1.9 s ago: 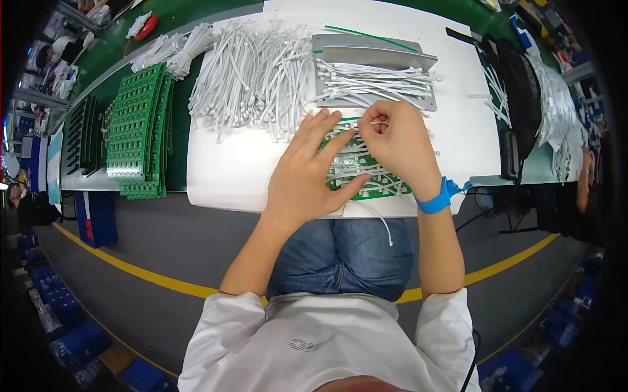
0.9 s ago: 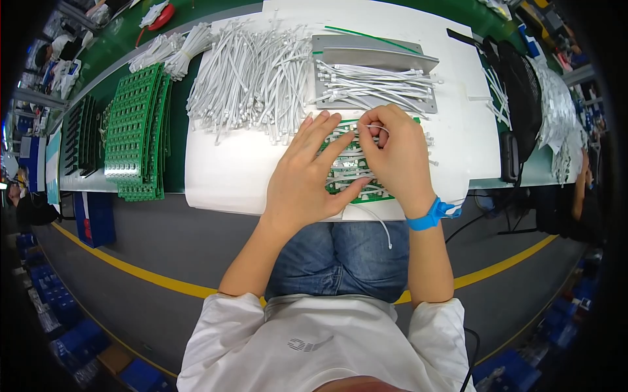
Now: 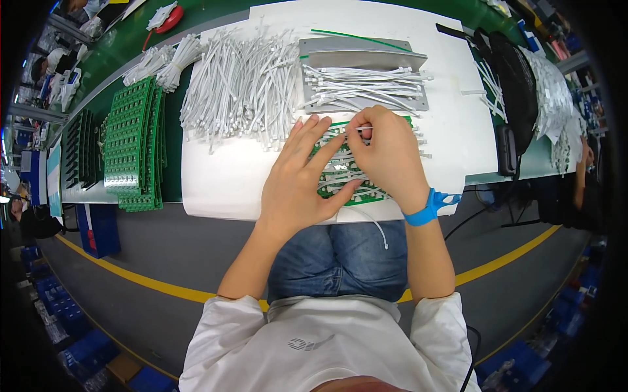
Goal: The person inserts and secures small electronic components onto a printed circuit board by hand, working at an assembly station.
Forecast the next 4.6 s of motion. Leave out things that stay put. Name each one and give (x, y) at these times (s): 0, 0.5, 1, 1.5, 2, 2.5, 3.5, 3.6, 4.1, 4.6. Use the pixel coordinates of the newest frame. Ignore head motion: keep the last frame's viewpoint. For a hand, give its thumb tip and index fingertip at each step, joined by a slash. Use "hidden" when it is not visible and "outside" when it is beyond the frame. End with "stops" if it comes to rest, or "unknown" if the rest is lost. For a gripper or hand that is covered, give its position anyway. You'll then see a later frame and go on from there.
bunch of white connector cables: (365, 82) (365, 82) (363, 78) (373, 58) (408, 30) (402, 31) (424, 111) (417, 124) (384, 167) (395, 123)
right hand: (349, 127)/(356, 126) (349, 103)/(357, 83) (347, 114)/(351, 101) (356, 71)/(363, 61) (407, 12)/(395, 13) (397, 14)/(384, 23) (407, 116)/(408, 119) (395, 133)/(394, 131) (372, 177)/(372, 158) (372, 135)/(379, 141)

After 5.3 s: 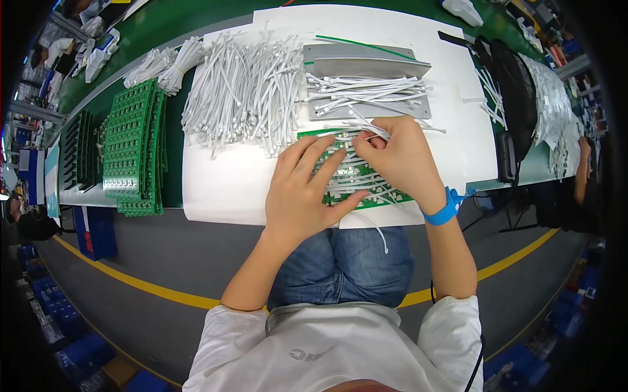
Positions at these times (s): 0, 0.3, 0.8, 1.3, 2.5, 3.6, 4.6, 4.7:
bunch of white connector cables: (379, 131) (376, 132) (375, 136) (376, 136) (375, 138) (370, 138) (395, 155) (395, 155)
left hand: (359, 191)/(342, 153) (360, 191)/(341, 154) (357, 189)/(343, 152) (357, 189)/(343, 153) (360, 191)/(341, 146) (359, 191)/(342, 146) (350, 179)/(340, 155) (347, 177)/(339, 153)
right hand: (357, 141)/(368, 148) (356, 144)/(366, 148) (358, 142)/(368, 142) (357, 144)/(368, 147) (359, 141)/(367, 145) (357, 142)/(367, 146) (377, 163)/(386, 164) (377, 164)/(384, 166)

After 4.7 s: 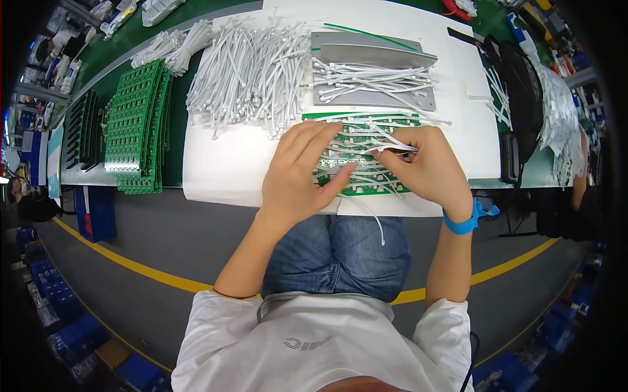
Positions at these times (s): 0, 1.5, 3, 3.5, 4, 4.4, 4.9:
bunch of white connector cables: (398, 146) (383, 137) (373, 138) (383, 119) (405, 151) (397, 146) (396, 146)
left hand: (349, 165)/(342, 140) (360, 202)/(350, 150) (360, 198)/(349, 148) (362, 194)/(348, 146) stops
right hand: (379, 154)/(387, 156) (366, 146)/(376, 148) (360, 145)/(369, 141) (373, 126)/(381, 123) (389, 150)/(386, 139) (374, 150)/(384, 148) (369, 152)/(372, 149)

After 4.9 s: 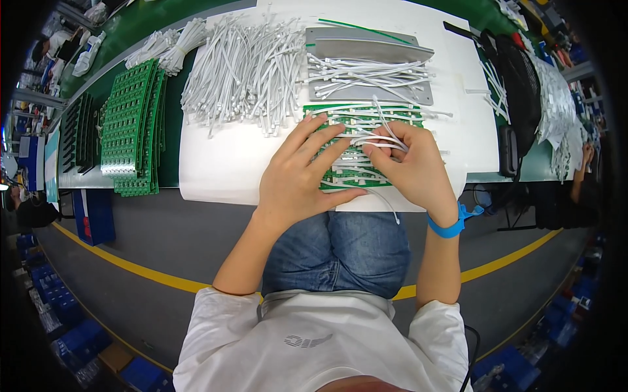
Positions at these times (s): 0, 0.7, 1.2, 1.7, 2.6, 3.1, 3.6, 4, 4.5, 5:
bunch of white connector cables: (394, 141) (383, 137) (384, 137) (385, 131) (383, 134) (385, 134) (382, 134) (375, 134) (364, 136) (361, 145)
left hand: (359, 189)/(346, 144) (357, 188)/(349, 141) (352, 181)/(350, 145) (355, 182)/(348, 145) (356, 182)/(348, 145) (353, 181)/(350, 143) (352, 182)/(349, 144) (354, 178)/(348, 145) (333, 150)/(333, 144) (332, 156)/(330, 153)
right hand: (366, 147)/(369, 144) (368, 143)/(369, 133) (368, 145)/(378, 149) (368, 144)/(374, 146) (365, 145)/(374, 149) (369, 144)/(376, 148) (367, 142)/(369, 144) (362, 142)/(371, 147) (359, 142)/(363, 130) (350, 157)/(357, 142)

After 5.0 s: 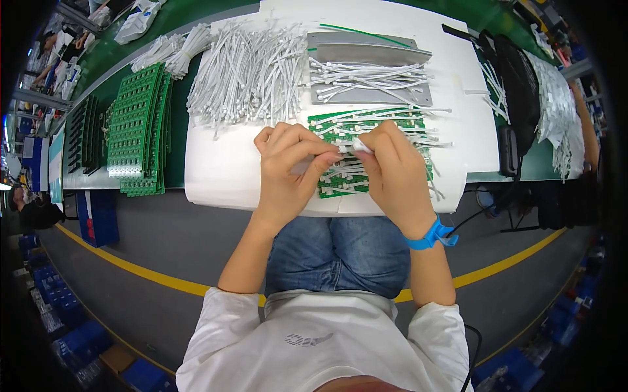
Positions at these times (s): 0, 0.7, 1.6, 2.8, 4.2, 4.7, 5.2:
bunch of white connector cables: (361, 146) (393, 153) (390, 168) (398, 153) (392, 157) (381, 155) (402, 173)
left hand: (334, 157)/(332, 154) (354, 188)/(355, 161) (356, 180)/(350, 164) (359, 188)/(355, 162) (356, 186)/(352, 165) stops
right hand: (351, 157)/(358, 143) (378, 155)/(385, 151) (366, 170)/(374, 160) (378, 158)/(380, 157) (371, 156)/(379, 162) (368, 155)/(376, 156) (390, 164)/(395, 155)

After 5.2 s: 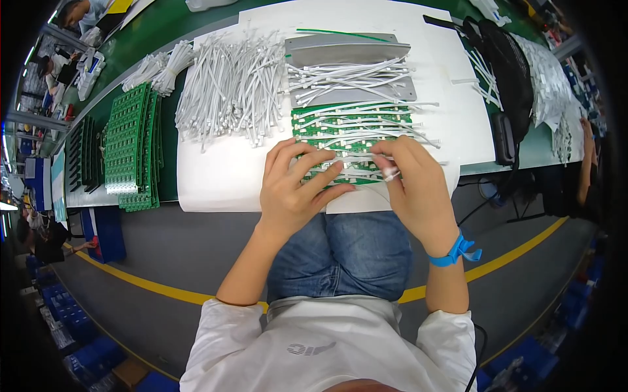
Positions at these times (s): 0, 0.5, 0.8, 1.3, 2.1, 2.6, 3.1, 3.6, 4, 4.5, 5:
bunch of white connector cables: (391, 171) (365, 161) (373, 152) (381, 155) (373, 163) (372, 160) (360, 160) (382, 145) (381, 180) (374, 175) (373, 175)
left hand: (346, 187)/(338, 167) (346, 186)/(337, 168) (346, 185)/(337, 167) (347, 185)/(337, 169) (345, 186)/(339, 168) (346, 187)/(339, 168) (344, 186)/(338, 167) (330, 175)/(334, 165) (330, 173)/(333, 165) (335, 177)/(336, 164) (340, 181)/(334, 171)
right hand: (377, 163)/(381, 153) (364, 167)/(366, 155) (362, 165)/(368, 161) (361, 163)/(368, 166) (358, 166)/(365, 165) (357, 164)/(364, 161) (351, 165)/(357, 161) (381, 149)/(384, 139) (362, 178)/(366, 176) (354, 178)/(359, 173) (355, 176)/(362, 171)

